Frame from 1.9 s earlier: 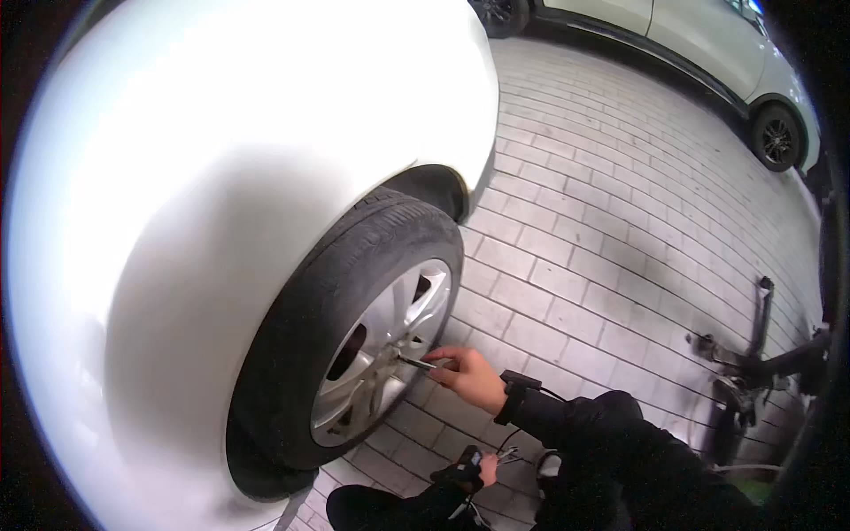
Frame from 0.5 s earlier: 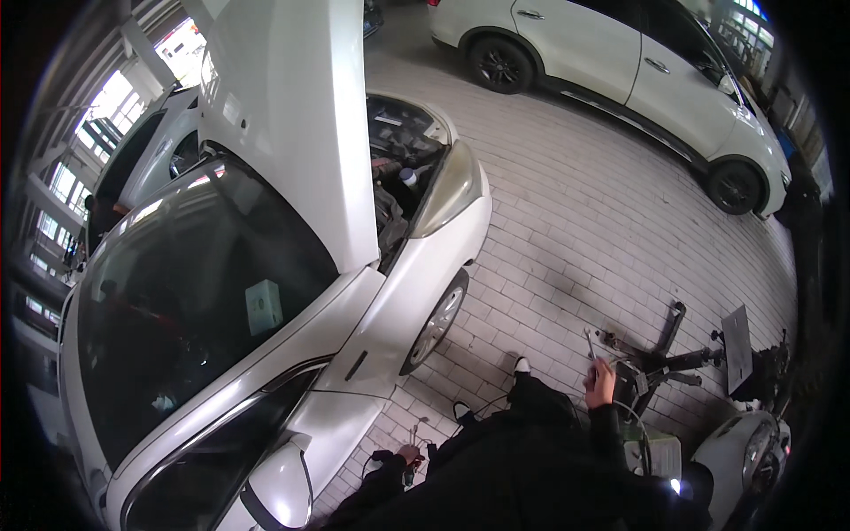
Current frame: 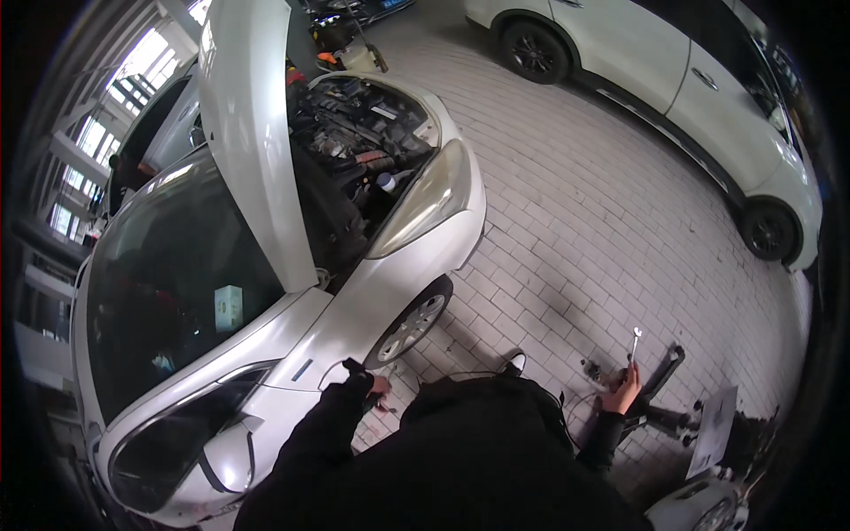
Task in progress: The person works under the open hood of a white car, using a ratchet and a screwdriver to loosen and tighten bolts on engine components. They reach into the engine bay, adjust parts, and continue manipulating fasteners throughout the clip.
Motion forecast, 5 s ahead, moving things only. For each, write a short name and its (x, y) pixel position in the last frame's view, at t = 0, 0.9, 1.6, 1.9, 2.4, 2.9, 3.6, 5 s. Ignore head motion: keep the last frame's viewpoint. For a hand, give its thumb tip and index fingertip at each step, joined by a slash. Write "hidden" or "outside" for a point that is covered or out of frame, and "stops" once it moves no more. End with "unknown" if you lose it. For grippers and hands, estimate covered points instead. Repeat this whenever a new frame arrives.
silver combination wrench: (634, 352) (601, 99) (508, 43) (486, 31) (449, 47) (379, 64) (372, 126) hidden
silver combination wrench: (419, 358) (558, 131) (489, 84) (456, 99) (424, 158) (430, 152) (427, 184) (387, 200)
green-handled screwdriver: (381, 402) (582, 150) (512, 87) (482, 104) (444, 153) (449, 145) (454, 182) (393, 212)
left hand: (394, 389)/(394, 389) (577, 136)/(576, 138) (508, 79)/(507, 82) (473, 96)/(474, 101) (435, 151)/(439, 152) (446, 140)/(446, 144) (451, 177)/(448, 185) (396, 216)/(387, 214)
right hand: (633, 365)/(632, 361) (604, 115)/(605, 111) (524, 48)/(517, 48) (498, 34)/(492, 35) (457, 43)/(453, 46) (391, 55)/(385, 61) (380, 119)/(381, 123) (385, 202)/(387, 199)

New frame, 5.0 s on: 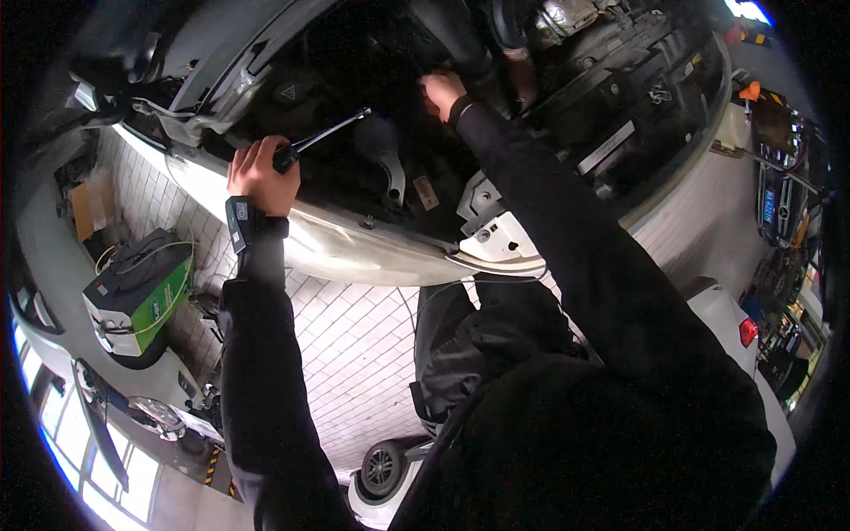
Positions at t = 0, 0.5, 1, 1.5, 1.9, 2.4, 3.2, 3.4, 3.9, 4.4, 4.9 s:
right hand: (409, 84)/(412, 88) (404, 96)/(405, 91) (406, 90)/(408, 87) (422, 87)/(422, 87) (428, 86)/(424, 90) (426, 80)/(425, 82) (433, 87)/(427, 84) (430, 84)/(428, 86) (439, 89)/(440, 82) (411, 117)/(405, 101) (400, 106)/(395, 108)

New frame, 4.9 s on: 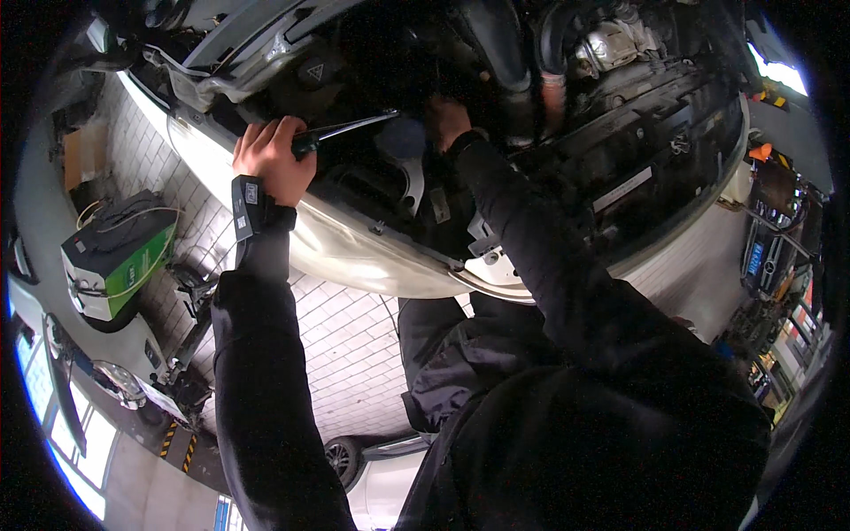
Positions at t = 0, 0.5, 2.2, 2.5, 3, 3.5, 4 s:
silver combination wrench: hidden hidden hidden hidden (441, 65) (369, 105) (359, 106)
right hand: (428, 105)/(421, 106) (421, 108)/(424, 99) (420, 113)/(421, 100) (426, 110)/(430, 102) (461, 85)/(452, 96) (409, 107)/(406, 109) (340, 134)/(345, 126)

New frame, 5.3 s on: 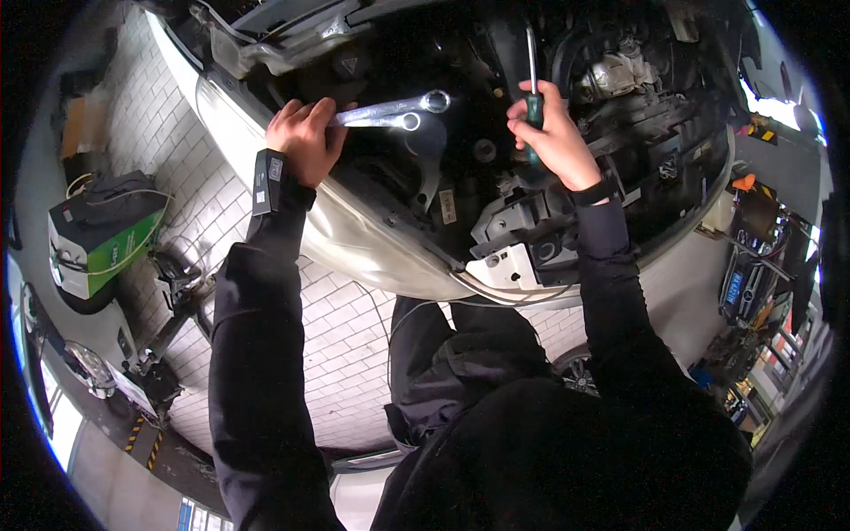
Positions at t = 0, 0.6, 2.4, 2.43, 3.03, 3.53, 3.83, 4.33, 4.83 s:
green-handled screwdriver: (534, 101) (484, 53) hidden hidden (464, 35) (476, 35) (472, 40) (486, 14) (470, 29)
left hand: (340, 121)/(329, 115) (345, 122)/(342, 107) (336, 121)/(340, 100) (337, 121)/(340, 101) (326, 125)/(329, 105) (326, 123)/(328, 103) (322, 121)/(325, 100) (326, 126)/(332, 100) (342, 120)/(336, 115)
right hand: (512, 118)/(519, 87) (485, 57)/(495, 43) (464, 27)/(489, 14) (464, 27)/(494, 13) (451, 26)/(470, 15) (467, 31)/(488, 14) (464, 25)/(487, 17) (470, 8)/outside (466, 32)/(471, 13)

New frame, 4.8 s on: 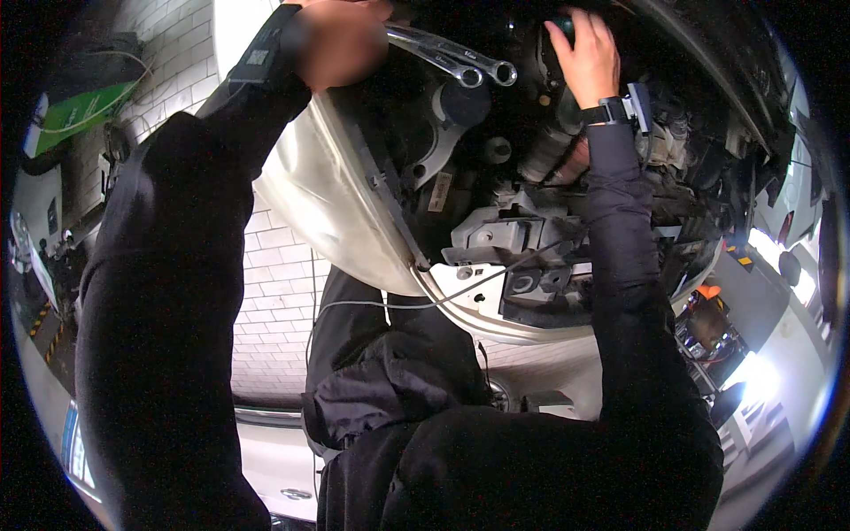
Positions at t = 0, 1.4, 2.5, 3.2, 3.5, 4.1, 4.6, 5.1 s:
silver combination wrench: (450, 49) (446, 43) (445, 43) (426, 43) (421, 41) (413, 31) (406, 28) (414, 32)
silver combination wrench: (433, 57) (428, 51) (425, 50) (404, 51) (395, 48) (390, 39) (384, 37) (391, 41)
left hand: (374, 40)/(370, 30) (368, 35)/(361, 26) (359, 34)/(356, 28) (330, 31)/(347, 6) (335, 31)/(357, 6) (315, 24)/outside (314, 18)/outside (326, 21)/outside
right hand: (555, 25)/(573, 12) (552, 4)/(576, 7) (550, 11)/outside outside (524, 6)/(555, 10) (548, 13)/outside (539, 3)/(562, 3) (541, 3)/(566, 9)

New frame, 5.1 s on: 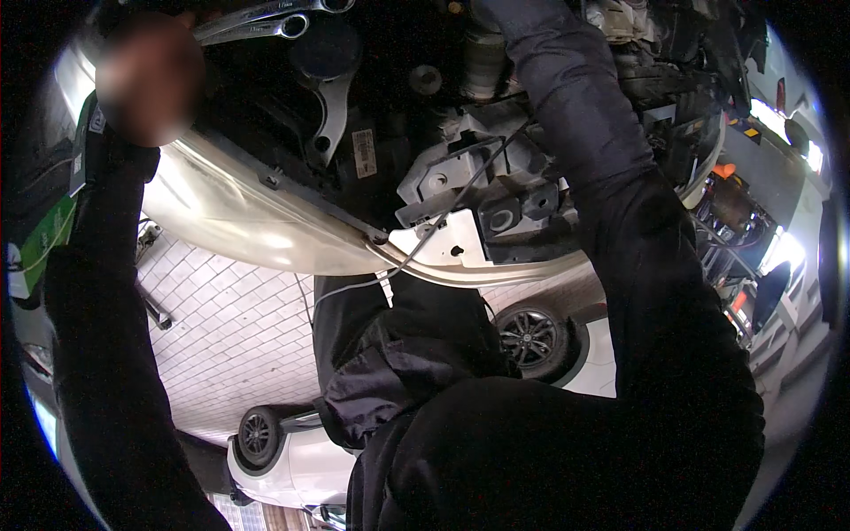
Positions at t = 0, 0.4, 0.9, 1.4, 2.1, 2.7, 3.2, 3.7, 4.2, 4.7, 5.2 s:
silver combination wrench: (270, 9) (267, 9) (261, 9) (261, 8) (268, 11) (241, 27) outside (257, 208) (466, 255) (629, 244) (679, 211)
silver combination wrench: (251, 31) (248, 30) (244, 30) (245, 27) (246, 32) (220, 47) (231, 11) (249, 213) (461, 262) (623, 250) (676, 216)
green-handled screwdriver: hidden hidden hidden hidden (537, 36) (700, 197) (691, 355) (633, 415) (641, 395) (669, 361) (724, 317)
left hand: (179, 52)/(184, 15) (179, 48)/(187, 13) (179, 49)/(186, 16) (179, 48)/(186, 15) (177, 48)/(185, 18) (163, 64)/(169, 32) (189, 22)/(184, 19) (252, 224)/(230, 221) (458, 283)/(438, 286) (615, 267)/(606, 256) (675, 223)/(669, 221)
right hand: outside outside outside outside (543, 23)/(557, 27) (716, 196)/(709, 198) (702, 369)/(698, 362) (636, 430)/(634, 422) (644, 405)/(642, 399) (673, 371)/(669, 365) (730, 329)/(726, 322)

